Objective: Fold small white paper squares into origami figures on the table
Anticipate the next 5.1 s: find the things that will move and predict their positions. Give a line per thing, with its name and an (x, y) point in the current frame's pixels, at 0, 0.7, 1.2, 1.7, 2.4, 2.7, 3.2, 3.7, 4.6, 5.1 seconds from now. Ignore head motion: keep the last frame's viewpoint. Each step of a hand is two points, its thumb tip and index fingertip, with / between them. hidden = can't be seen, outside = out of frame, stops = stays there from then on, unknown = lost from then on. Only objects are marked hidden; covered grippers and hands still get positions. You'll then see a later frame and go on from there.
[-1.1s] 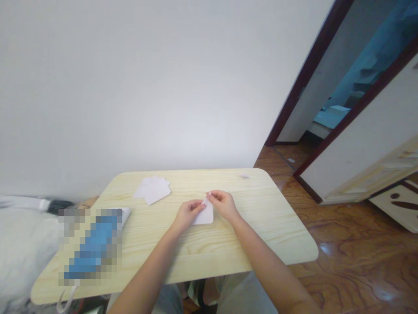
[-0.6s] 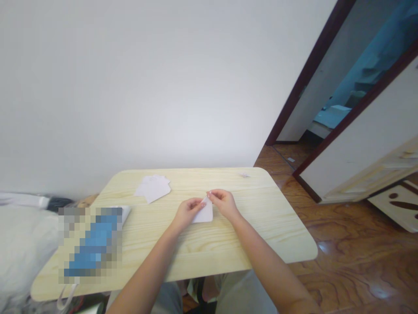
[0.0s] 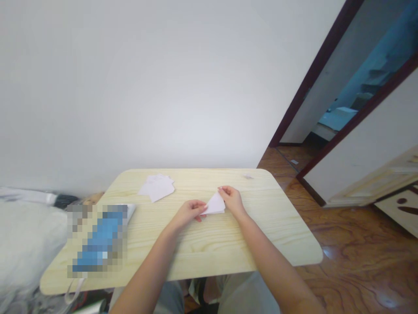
white paper square: (216, 205) (215, 207) (209, 197) (209, 203) (212, 201) (212, 202) (212, 207) (211, 210) (208, 203) (207, 203)
left hand: (207, 207)/(208, 208) (208, 211)/(208, 210) (203, 200)/(202, 197) (202, 199)/(199, 202) (198, 197)/(198, 197) (197, 197)/(197, 197) (198, 202)/(202, 198) (204, 207)/(202, 213) (204, 208)/(204, 209) (204, 210)/(203, 209)
right hand: (218, 189)/(218, 190) (218, 190)/(217, 190) (213, 195)/(214, 195) (214, 197)/(214, 197) (218, 194)/(216, 194) (217, 194)/(217, 195) (215, 197)/(214, 198) (212, 201)/(211, 202) (210, 210)/(209, 205) (212, 211)/(210, 203)

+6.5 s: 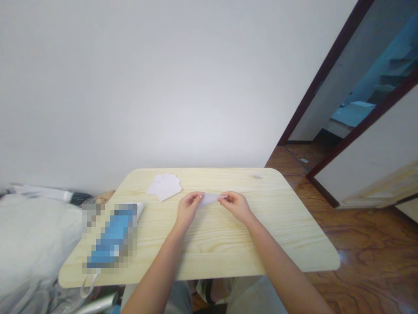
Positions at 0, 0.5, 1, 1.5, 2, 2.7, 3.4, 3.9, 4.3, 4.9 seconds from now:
white paper square: (209, 198) (208, 198) (210, 198) (209, 200) (209, 201) (207, 203) (209, 206) (210, 211) (211, 209) (209, 205)
left hand: (202, 195)/(203, 195) (202, 195)/(204, 194) (207, 199)/(204, 195) (207, 198)/(206, 200) (206, 197)/(205, 199) (207, 197)/(206, 200) (204, 195)/(204, 198) (208, 202)/(207, 203) (209, 200)/(206, 204) (206, 198)/(204, 202)
right hand: (219, 200)/(218, 199) (222, 194)/(221, 194) (221, 196)/(220, 194) (220, 196)/(219, 195) (220, 195)/(219, 194) (216, 198)/(217, 201) (218, 195)/(221, 201) (216, 201)/(217, 203) (214, 200)/(215, 204) (212, 205)/(214, 208)

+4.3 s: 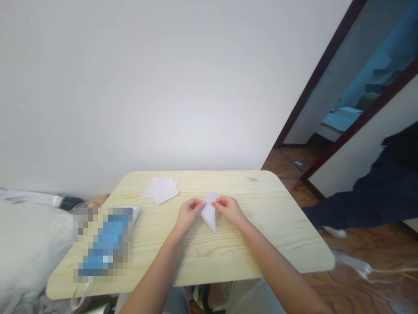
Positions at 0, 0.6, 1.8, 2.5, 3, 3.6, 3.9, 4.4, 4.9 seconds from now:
white paper square: (209, 212) (207, 208) (200, 212) (203, 208) (203, 208) (203, 206) (206, 206) (211, 206) (210, 203)
left hand: (207, 203)/(204, 207) (203, 201)/(202, 205) (200, 199)/(198, 204) (197, 196)/(196, 199) (193, 195)/(192, 198) (193, 198)/(192, 190) (201, 204)/(204, 203) (207, 203)/(208, 204) (206, 203)/(207, 205)
right hand: (212, 203)/(213, 207) (210, 208)/(212, 211) (212, 211)/(214, 216) (217, 206)/(220, 211) (219, 205)/(219, 209) (221, 203)/(221, 205) (220, 198)/(218, 201) (215, 202)/(215, 201) (216, 203)/(216, 204)

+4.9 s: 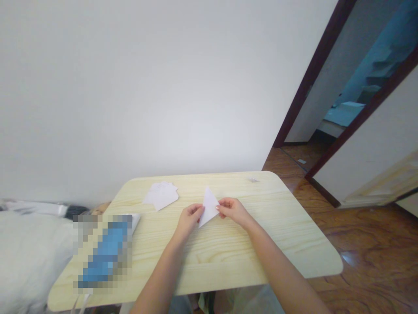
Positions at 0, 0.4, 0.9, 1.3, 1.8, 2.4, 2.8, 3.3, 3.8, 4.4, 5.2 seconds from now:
white paper square: (209, 207) (209, 206) (209, 206) (209, 206) (209, 206) (209, 209) (212, 214) (211, 215) (210, 214) (212, 215) (214, 209)
left hand: (205, 207)/(207, 209) (206, 209)/(206, 209) (206, 208)/(207, 209) (206, 207)/(206, 210) (206, 207)/(207, 208) (207, 208)/(205, 211) (209, 211)/(209, 211) (206, 207)/(211, 213) (210, 213)/(209, 210) (211, 214)/(210, 208) (209, 211)/(209, 210)

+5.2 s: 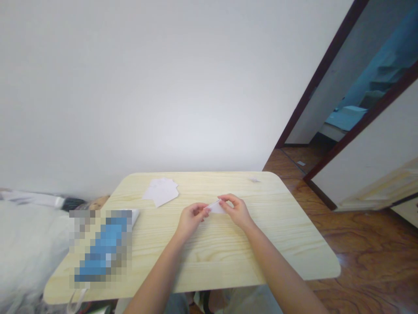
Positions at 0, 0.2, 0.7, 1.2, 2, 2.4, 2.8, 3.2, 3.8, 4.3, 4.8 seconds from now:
white paper square: (215, 208) (215, 207) (215, 207) (214, 208) (212, 214) (211, 213) (212, 214) stops
right hand: (221, 202)/(219, 199) (220, 203)/(219, 200) (220, 204)/(220, 202) (219, 205)/(219, 204) (217, 210)/(216, 209) (218, 212)/(217, 212) (218, 211)/(217, 211) (222, 209)/(221, 208) (221, 210)/(220, 208) (219, 211)/(220, 207) (215, 210)/(220, 202)

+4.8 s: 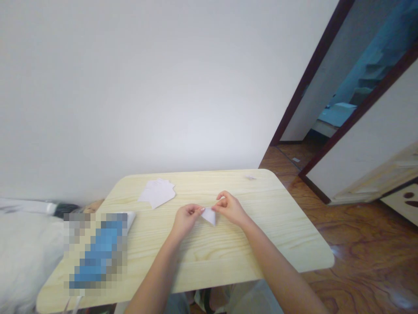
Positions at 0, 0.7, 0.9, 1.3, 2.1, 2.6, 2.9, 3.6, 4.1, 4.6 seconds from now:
white paper square: (209, 215) (207, 221) (205, 219) (205, 218) (200, 206) (204, 206) (204, 209) (202, 207) (202, 205) (201, 210)
left hand: (204, 208)/(203, 211) (207, 210)/(206, 214) (206, 209)/(204, 215) (204, 207)/(201, 214) (194, 198)/(199, 202) (199, 203)/(200, 202) stops
right hand: (212, 208)/(217, 201) (209, 215)/(214, 209) (209, 217)/(213, 210) (215, 220)/(217, 212) (210, 208)/(209, 206) (211, 208)/(211, 204) (212, 204)/(211, 203) (210, 209)/(207, 204) (209, 210)/(206, 201) (208, 211)/(206, 205)

